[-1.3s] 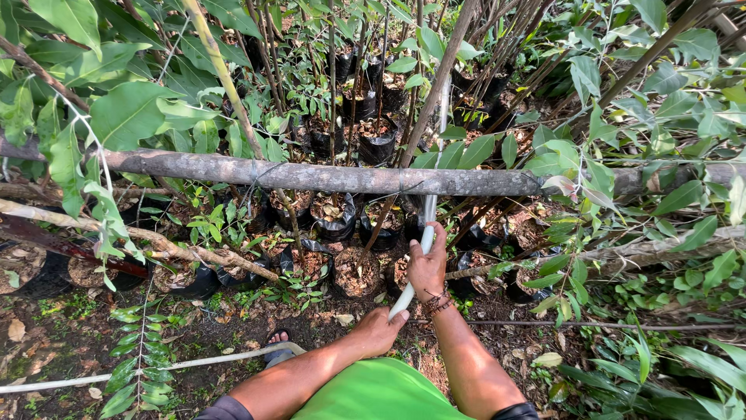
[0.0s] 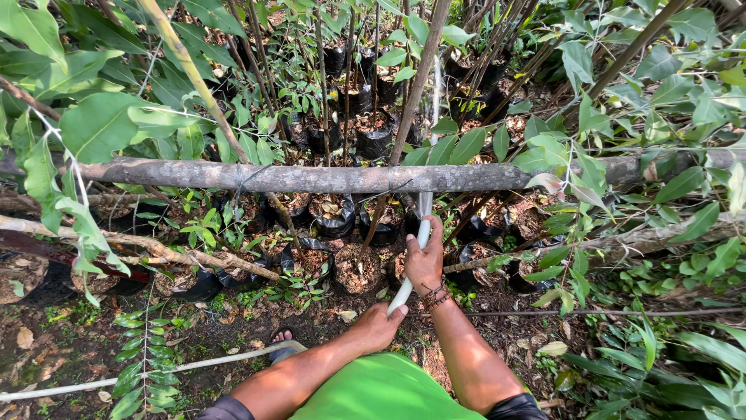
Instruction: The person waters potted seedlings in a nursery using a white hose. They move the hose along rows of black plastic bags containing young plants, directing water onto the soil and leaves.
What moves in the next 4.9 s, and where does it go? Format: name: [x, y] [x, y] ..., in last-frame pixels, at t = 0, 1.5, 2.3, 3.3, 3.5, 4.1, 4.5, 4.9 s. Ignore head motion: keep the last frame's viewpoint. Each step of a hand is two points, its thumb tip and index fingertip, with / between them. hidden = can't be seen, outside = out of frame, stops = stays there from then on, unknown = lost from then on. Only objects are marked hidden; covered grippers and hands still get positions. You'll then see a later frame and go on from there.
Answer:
white garden hose: [406, 289] [407, 290] [390, 282] [376, 279] stops
left hand: [404, 308]/[391, 321] [403, 308]/[389, 320] [386, 301]/[374, 314] [372, 301]/[359, 314] stops
right hand: [410, 238]/[424, 217] [419, 239]/[436, 221] [404, 232]/[423, 213] [391, 229]/[411, 210] stops

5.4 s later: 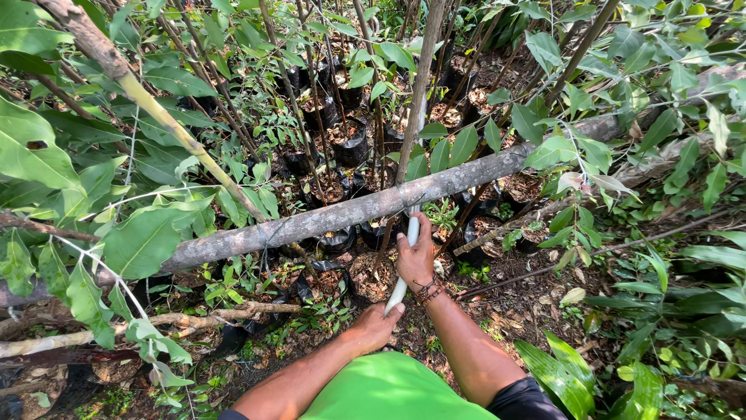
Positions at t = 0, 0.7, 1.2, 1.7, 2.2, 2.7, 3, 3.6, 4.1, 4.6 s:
white garden hose: [401, 287] [400, 287] [402, 288] [411, 292] stops
right hand: [401, 236]/[413, 213] [400, 237]/[412, 214] [404, 237]/[417, 215] [416, 240]/[432, 218] stops

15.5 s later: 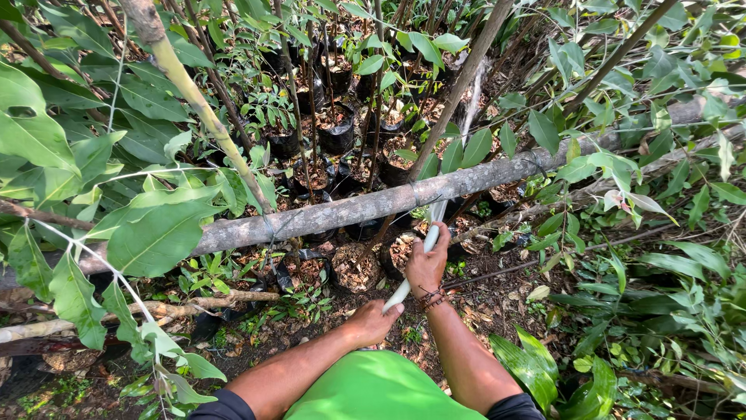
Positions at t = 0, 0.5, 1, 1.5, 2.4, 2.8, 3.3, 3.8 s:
right hand: [417, 240]/[436, 222] [415, 238]/[433, 220] [413, 238]/[431, 220] [412, 237]/[430, 219] [413, 240]/[430, 221] [408, 243]/[424, 224] [403, 243]/[420, 224] [406, 243]/[418, 222]

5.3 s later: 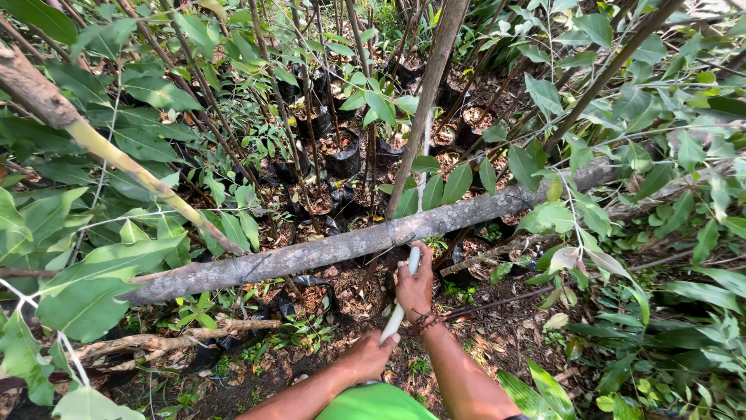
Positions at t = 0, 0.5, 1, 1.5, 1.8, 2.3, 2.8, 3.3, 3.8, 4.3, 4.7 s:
white garden hose: [399, 313] [421, 315] [423, 316] [420, 315] [421, 314] [423, 311] [426, 312] stops
left hand: [398, 336]/[385, 348] [416, 344]/[403, 349] [420, 344]/[406, 352] [416, 345]/[404, 348] [416, 343]/[404, 347] [420, 342]/[408, 345] [423, 342]/[411, 345] [423, 343]/[410, 346] stops
right hand: [402, 264]/[414, 243] [422, 266]/[434, 247] [425, 267]/[438, 249] [422, 266]/[434, 247] [422, 267]/[434, 248] [425, 264]/[440, 245] stops

